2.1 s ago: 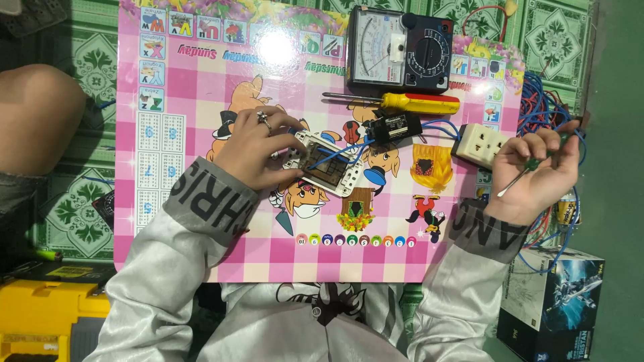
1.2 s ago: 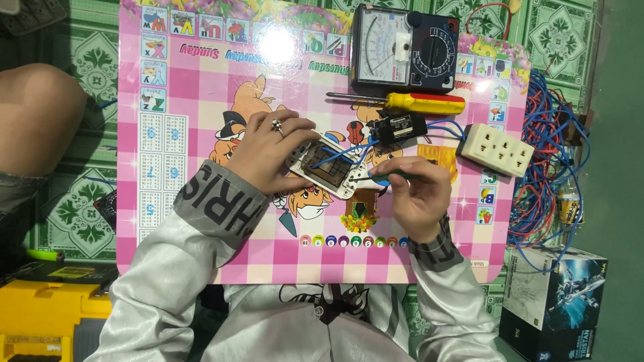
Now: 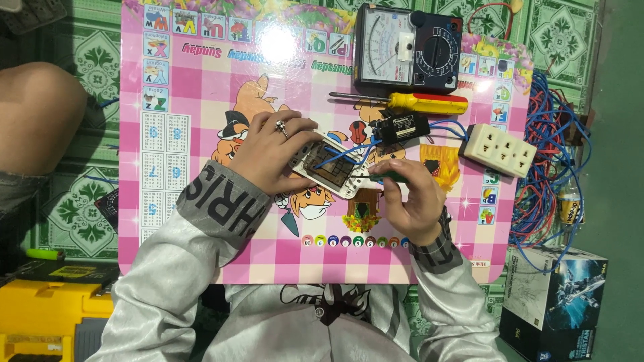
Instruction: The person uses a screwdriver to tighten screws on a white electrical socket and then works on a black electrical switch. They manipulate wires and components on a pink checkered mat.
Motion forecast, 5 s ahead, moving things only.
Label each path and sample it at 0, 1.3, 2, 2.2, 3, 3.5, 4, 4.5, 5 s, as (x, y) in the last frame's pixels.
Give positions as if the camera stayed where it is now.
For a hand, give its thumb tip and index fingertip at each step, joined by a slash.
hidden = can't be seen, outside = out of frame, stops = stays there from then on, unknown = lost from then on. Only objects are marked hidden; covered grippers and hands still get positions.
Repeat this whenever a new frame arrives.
white wall socket with dark back: (329, 166) (330, 166) (329, 167) (329, 167) (320, 162) (276, 139) (200, 99) (219, 106) (219, 106)
black breaker switch: (404, 128) (404, 128) (404, 128) (404, 128) (404, 128) (376, 130) (316, 111) (311, 110) (311, 110)
cream three-outlet socket: (499, 151) (499, 151) (499, 151) (499, 151) (499, 151) (484, 154) (429, 154) (418, 150) (418, 150)
small green screwdriver: (385, 176) (383, 178) (387, 176) (381, 184) (477, 149) (513, 116) (508, 117) (473, 121) (431, 122)
left hand: (317, 183)/(318, 140) (316, 183)/(317, 141) (317, 184)/(318, 141) (317, 183)/(317, 141) (313, 185)/(316, 132) (277, 136)/(265, 91) (166, 69)/(204, 62) (118, 43)/(146, 31) (133, 43)/(132, 34)
right hand: (388, 180)/(391, 163) (374, 181)/(380, 173) (385, 179)/(382, 161) (372, 184)/(369, 169) (499, 153)/(513, 139) (561, 125)/(551, 120) (540, 118)/(560, 107) (512, 105)/(503, 99) (497, 97)/(496, 91)

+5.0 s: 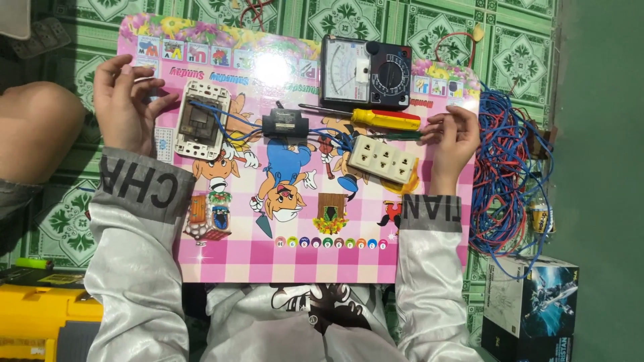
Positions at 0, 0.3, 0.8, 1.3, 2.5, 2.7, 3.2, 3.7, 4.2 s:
white wall socket with dark back: (201, 121) (201, 121) (201, 121) (201, 121) (186, 94) (185, 93) (174, 102) (165, 134) (165, 134)
black breaker switch: (285, 124) (285, 124) (285, 124) (285, 124) (285, 124) (285, 124) (285, 124) (291, 126) (294, 158)
large yellow and red screwdriver: (373, 118) (373, 118) (377, 118) (438, 118) (492, 143) (492, 143) (490, 145) stops
left hand: (129, 67)/(129, 60) (119, 65)/(149, 77) (134, 67)/(142, 56) (131, 68)/(138, 58) (178, 102)/(169, 76) (154, 113)/(166, 80) (192, 141)/(156, 64) (307, 148)/(286, 108) (301, 171)/(303, 145)
right hand: (449, 113)/(448, 108) (433, 114)/(432, 108) (401, 128)/(415, 115) (488, 123)/(470, 114) (513, 141)/(498, 137) (515, 140)/(497, 132) (511, 139)/(496, 133) (512, 139)/(498, 140) (518, 142)/(497, 137)

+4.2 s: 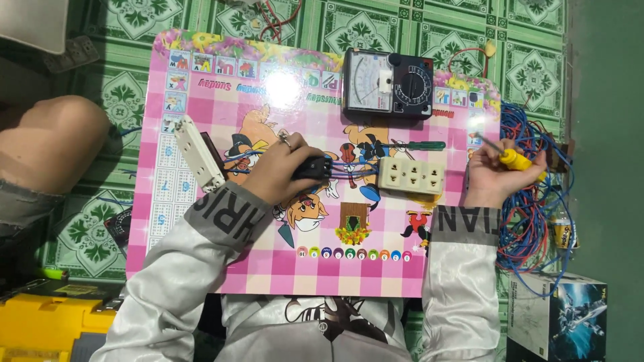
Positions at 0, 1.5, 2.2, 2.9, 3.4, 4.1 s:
black breaker switch: (313, 168) (288, 163) stops
cream three-outlet socket: (412, 176) (395, 192) stops
large yellow and red screwdriver: (512, 158) (495, 187) (494, 203) (494, 194) (473, 195) (470, 187)
left hand: (321, 181)/(324, 154) (377, 209)/(388, 172) (375, 212)/(388, 173) stops
right hand: (540, 152)/(517, 147) (500, 189)/(474, 190) (483, 231)/(466, 218) (537, 187)/(540, 185) (521, 201)/(488, 197) (493, 172)/(525, 167)

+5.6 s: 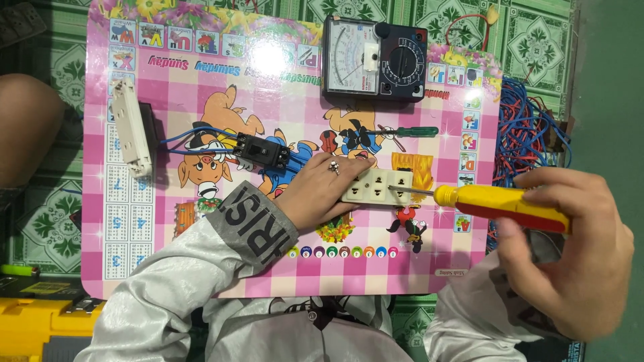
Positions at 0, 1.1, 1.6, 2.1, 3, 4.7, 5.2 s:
large yellow and red screwdriver: (485, 201) (484, 211) (481, 212) (473, 184) (481, 202) hidden (559, 241)
left hand: (362, 208)/(371, 164) (362, 208)/(371, 166) (363, 207)/(371, 168) (363, 206)/(371, 167) (361, 207)/(370, 168) (390, 194)/(388, 185) (390, 175)/(393, 176)
right hand: (504, 221)/(535, 197) (476, 206)/(549, 193) (496, 205)/(544, 192) (475, 171)/(518, 152) (471, 227)/(533, 189) unknown

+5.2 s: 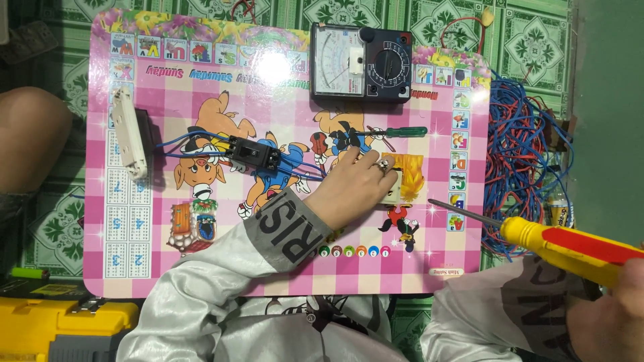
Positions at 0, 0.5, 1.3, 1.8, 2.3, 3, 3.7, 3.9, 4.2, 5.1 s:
large yellow and red screwdriver: (553, 242) (539, 236) (543, 243) (544, 244) stops
left hand: (379, 177)/(382, 179) (378, 176)/(378, 179) (374, 182)/(371, 189) (377, 185)/(386, 182) (372, 198)/(373, 201) (373, 198)/(385, 197) (376, 184)/(385, 185) (375, 175)/(384, 184) (378, 185)/(386, 186) (383, 184)/(390, 183)
right hand: (627, 265)/(636, 268) (595, 239)/(607, 230) (601, 250)/(609, 237) (590, 238)/(628, 246) (589, 240)/outside (577, 241)/(641, 252) (576, 239)/(638, 251) (571, 239)/(635, 251) (576, 240)/(637, 252) (578, 241)/(640, 251)

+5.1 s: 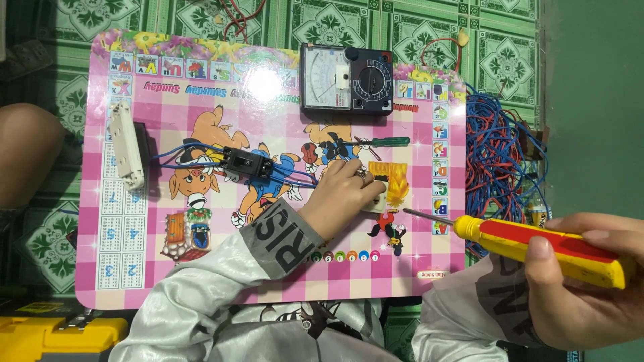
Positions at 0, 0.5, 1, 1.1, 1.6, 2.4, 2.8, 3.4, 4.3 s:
large yellow and red screwdriver: (516, 240) (514, 239) (514, 240) (513, 240) (516, 240) (406, 196) (408, 195) (388, 212) (404, 181)
left hand: (370, 189)/(377, 188) (370, 189)/(375, 191) (372, 193)/(373, 195) (374, 200)/(380, 192) (310, 139)/(326, 130) (337, 208)/(341, 177) (336, 207)/(342, 180) (340, 209)/(347, 184) (352, 193)/(367, 185)
right hand: (542, 231)/(595, 237) (540, 231)/(592, 237) (540, 231)/(593, 237) (542, 231)/(594, 239) (545, 229)/(595, 236) (411, 189)/(442, 181) (413, 189)/(448, 178) (373, 207)/(396, 210) (400, 182)/(441, 159)

